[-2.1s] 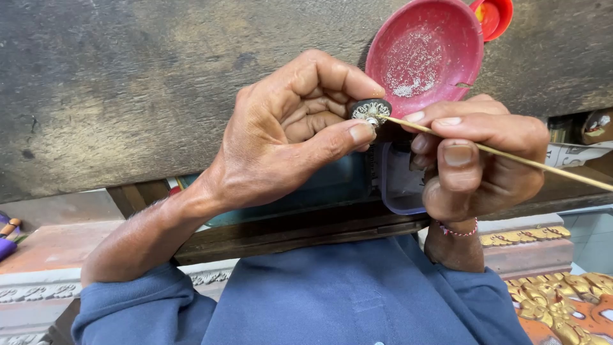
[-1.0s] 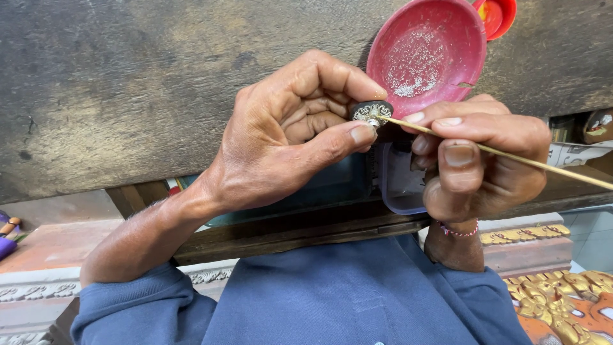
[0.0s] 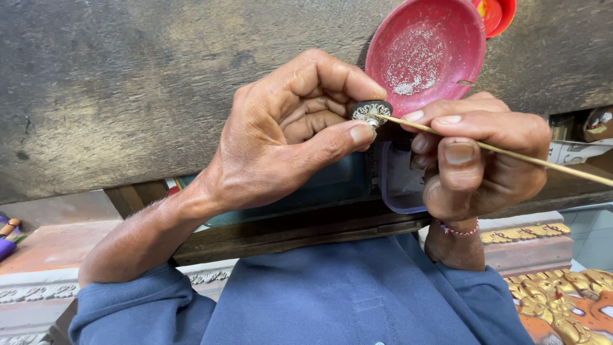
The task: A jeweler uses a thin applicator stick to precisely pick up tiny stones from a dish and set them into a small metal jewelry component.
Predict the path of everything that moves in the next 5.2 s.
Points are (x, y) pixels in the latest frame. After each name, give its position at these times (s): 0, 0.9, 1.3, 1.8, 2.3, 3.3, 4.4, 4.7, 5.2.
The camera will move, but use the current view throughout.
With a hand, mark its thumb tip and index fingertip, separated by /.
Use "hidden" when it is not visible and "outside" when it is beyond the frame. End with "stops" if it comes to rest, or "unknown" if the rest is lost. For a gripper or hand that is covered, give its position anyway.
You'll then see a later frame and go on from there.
thin wooden applicator stick: (498, 150) (504, 148) (504, 149) (505, 148) (503, 150) (499, 154) (497, 152) (502, 152) outside
right hand: (463, 132)/(452, 126) (470, 133)/(458, 124) (467, 132)/(459, 124) (468, 131)/(457, 123) (469, 135)/(459, 127) (462, 138)/(454, 129) (461, 136)/(456, 128) (464, 136)/(459, 129) (588, 69)/(571, 58)

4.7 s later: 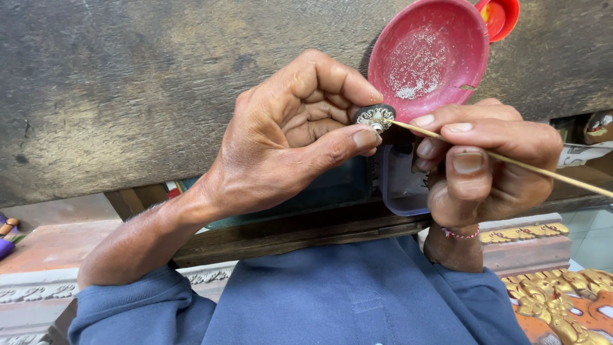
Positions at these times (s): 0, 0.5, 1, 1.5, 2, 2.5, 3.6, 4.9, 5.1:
round black and silver filigree jewelry piece: (374, 117) (375, 112) (383, 111) (380, 112) (378, 105) (388, 85) (372, 96) stops
thin wooden applicator stick: (507, 160) outside outside outside outside (577, 136) (504, 179) (501, 176) (514, 175)
left hand: (373, 140)/(371, 99) (367, 134)/(369, 95) (371, 138)/(369, 95) (372, 142)/(370, 93) (370, 131)/(365, 88) (385, 114)/(384, 65) (375, 121)/(365, 82) (373, 122)/(365, 80) (377, 121)/(370, 80)
right hand: (469, 144)/(463, 135) (593, 76)/(575, 64) (575, 45)/(561, 37) (564, 36)/(548, 30) (585, 38)/(564, 35) (579, 129)/(557, 119) (453, 148)/(456, 130) (452, 146)/(452, 134) (468, 149)/(475, 138)

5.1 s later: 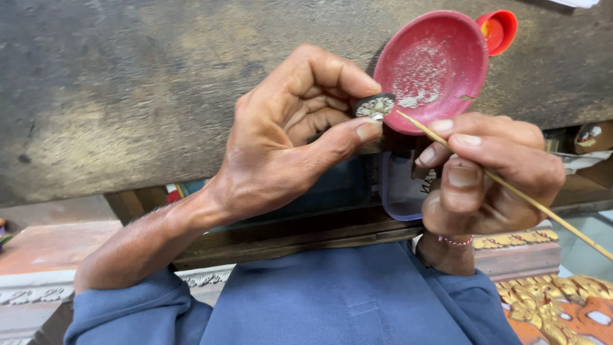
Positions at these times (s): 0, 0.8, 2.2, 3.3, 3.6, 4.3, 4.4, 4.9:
round black and silver filigree jewelry piece: (374, 105) (374, 113) (377, 124) stops
thin wooden applicator stick: (507, 185) (522, 124) (532, 111) (485, 162) (533, 160) (515, 129) (510, 127) (502, 124)
left hand: (376, 131)/(369, 90) (372, 135)/(369, 97) (373, 140)/(373, 106) (375, 148)/(375, 110) (376, 147)/(376, 110) (374, 145)/(374, 110) stops
right hand: (464, 159)/(470, 148) (498, 104)/(490, 102) (513, 92)/(509, 95) (487, 106)/(461, 83) (521, 149)/(516, 82) (492, 112)/(487, 107) (487, 110)/(487, 105) (478, 109)/(479, 104)

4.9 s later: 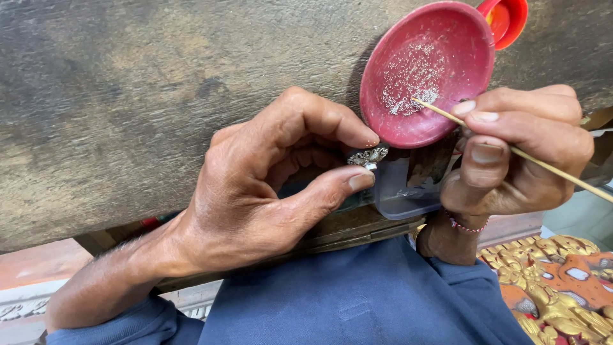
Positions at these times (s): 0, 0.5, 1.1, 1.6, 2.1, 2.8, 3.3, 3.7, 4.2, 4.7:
round black and silver filigree jewelry piece: (368, 156) (368, 155) (373, 160) (367, 176) stops
thin wooden applicator stick: (519, 152) (517, 149) (544, 201) (522, 227) (517, 224) (516, 221) (517, 220) (514, 221) (511, 219) (510, 217)
left hand: (366, 178)/(365, 139) (367, 179)/(364, 136) (375, 186)/(370, 139) (371, 198)/(366, 162) (368, 197)/(362, 160) (368, 197)/(364, 157) (365, 200)/(362, 155) stops
right hand: (492, 137)/(488, 123) (489, 132)/(481, 118) (538, 202)/(500, 168) (506, 234)/(480, 184) (489, 226)/(471, 185) (490, 223)/(470, 180) stops

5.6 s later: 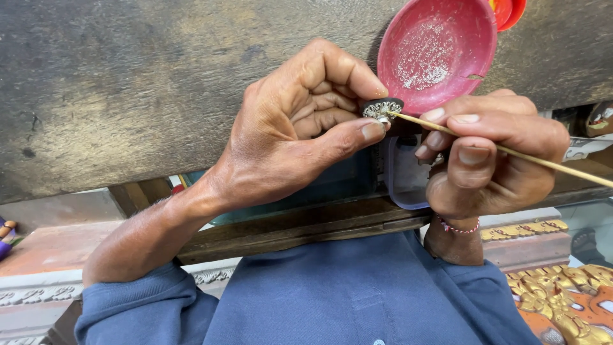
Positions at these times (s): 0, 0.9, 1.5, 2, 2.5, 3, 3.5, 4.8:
left hand: (379, 130)/(375, 93) (381, 129)/(376, 91) (381, 127)/(386, 92) (380, 128)/(385, 90) (381, 129)/(387, 89) (380, 127)/(386, 90) (380, 129)/(386, 88) (382, 130)/(379, 92)
right hand: (478, 140)/(469, 126) (489, 141)/(478, 126) (493, 138)/(486, 120) (491, 136)/(481, 121) (489, 134)/(477, 122) (486, 136)/(475, 120) (488, 136)/(475, 118) (494, 139)/(485, 125)

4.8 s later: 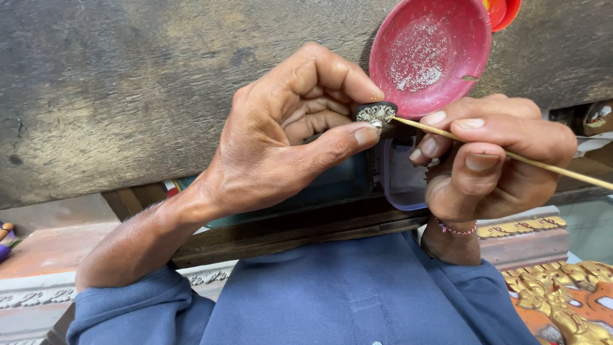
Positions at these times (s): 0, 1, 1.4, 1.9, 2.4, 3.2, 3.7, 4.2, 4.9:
right hand: (486, 146)/(478, 130) (480, 147)/(467, 133) (477, 144)/(465, 130) (477, 146)/(467, 133) (481, 147)/(472, 132) (476, 147)/(468, 132) (476, 144)/(464, 131) (480, 142)/(467, 132) (482, 143)/(469, 129)

